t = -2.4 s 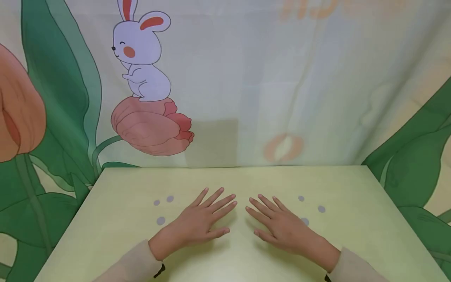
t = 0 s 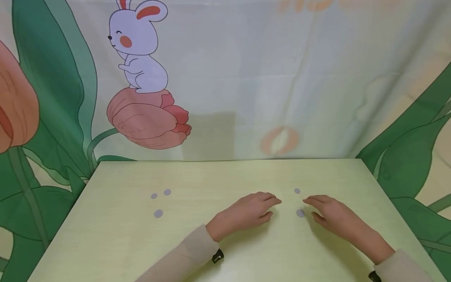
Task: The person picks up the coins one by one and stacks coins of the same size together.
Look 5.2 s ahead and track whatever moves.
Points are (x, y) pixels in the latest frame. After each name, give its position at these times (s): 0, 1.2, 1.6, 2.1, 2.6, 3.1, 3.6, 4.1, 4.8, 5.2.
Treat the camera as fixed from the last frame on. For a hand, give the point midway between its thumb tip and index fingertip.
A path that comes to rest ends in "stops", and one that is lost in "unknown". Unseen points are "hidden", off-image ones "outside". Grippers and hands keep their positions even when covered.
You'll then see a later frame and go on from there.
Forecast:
large silver coin: (300, 213) (300, 213) (300, 213) (300, 218) (299, 219) (299, 219) (299, 218) (297, 218) (294, 216) (290, 215)
left hand: (265, 200) (281, 206) (281, 206) (283, 209) (282, 210) (283, 210) (283, 210) (281, 210) (278, 208) (275, 206)
right hand: (295, 200) (291, 208) (290, 209) (289, 210) (288, 210) (288, 210) (288, 210) (286, 209) (283, 208) (280, 206)

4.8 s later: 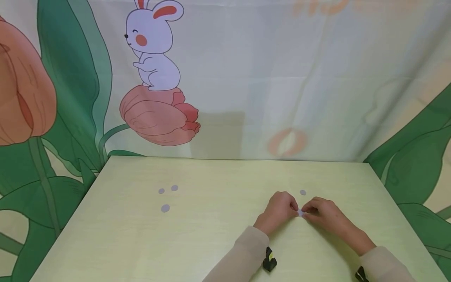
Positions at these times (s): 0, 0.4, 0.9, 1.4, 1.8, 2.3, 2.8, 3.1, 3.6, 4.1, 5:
large silver coin: (300, 212) (297, 211) (296, 211) (292, 209) (287, 207) (285, 207) (283, 206) (283, 207) (281, 206) (278, 206) (264, 199)
left hand: (284, 204) (282, 203) (281, 202) (277, 201) (273, 199) (271, 199) (269, 199) (269, 199) (268, 198) (265, 198) (252, 192)
right hand: (290, 204) (287, 203) (286, 203) (281, 201) (278, 201) (276, 200) (275, 200) (274, 199) (274, 199) (271, 199) (258, 192)

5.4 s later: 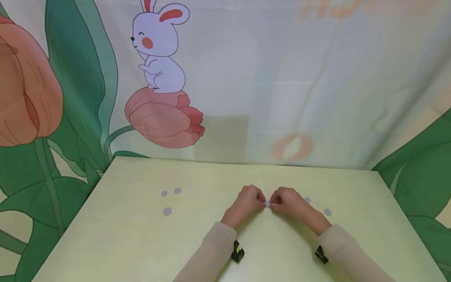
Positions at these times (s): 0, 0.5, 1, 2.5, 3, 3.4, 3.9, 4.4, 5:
large silver coin: (268, 204) (267, 203) (260, 201) (252, 199) (248, 198) (243, 198) stops
left hand: (256, 196) (256, 197) (249, 195) (242, 192) (239, 193) (233, 193) stops
right hand: (261, 197) (261, 197) (255, 195) (247, 192) (244, 192) (239, 192) stops

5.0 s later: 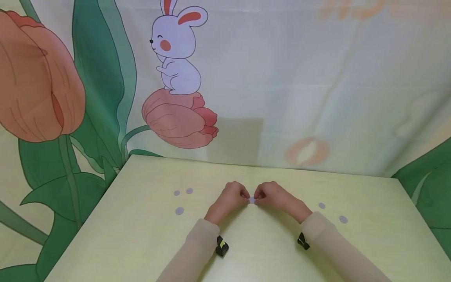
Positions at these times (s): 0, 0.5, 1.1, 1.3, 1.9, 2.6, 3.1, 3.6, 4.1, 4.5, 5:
left hand: (241, 194) (242, 194) (241, 194) (242, 193) (240, 194) (199, 188) (177, 196) (179, 201) stops

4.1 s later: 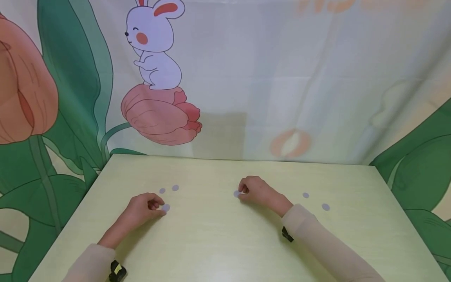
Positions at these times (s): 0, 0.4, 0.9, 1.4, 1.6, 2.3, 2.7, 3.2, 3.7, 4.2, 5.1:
large silver coin: (237, 193) (237, 193) (237, 194) (237, 194) (237, 193) (229, 194) (229, 194) (227, 195) (230, 199) (235, 196) (239, 194)
large silver coin: (166, 208) (166, 207) (167, 208) (168, 208) (168, 208) (168, 209) (169, 209) (169, 209) (171, 209) (171, 209) (181, 206)
left hand: (166, 201) (166, 202) (167, 202) (168, 202) (168, 202) (169, 203) (170, 203) (170, 203) (171, 202) (170, 203) (180, 200)
right hand: (233, 188) (233, 189) (233, 189) (233, 188) (233, 189) (235, 189) (233, 189) (223, 190) (226, 191) (229, 190) (233, 188)

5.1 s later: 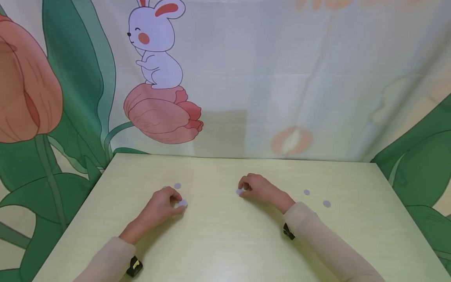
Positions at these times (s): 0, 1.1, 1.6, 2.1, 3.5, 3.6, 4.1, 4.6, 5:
large silver coin: (183, 204) (196, 198) (197, 198) (199, 198) (212, 194) (214, 193) (221, 192) (224, 191) (226, 191)
left hand: (182, 198) (194, 192) (195, 192) (197, 193) (209, 189) (210, 189) (216, 187) (220, 187) (221, 187)

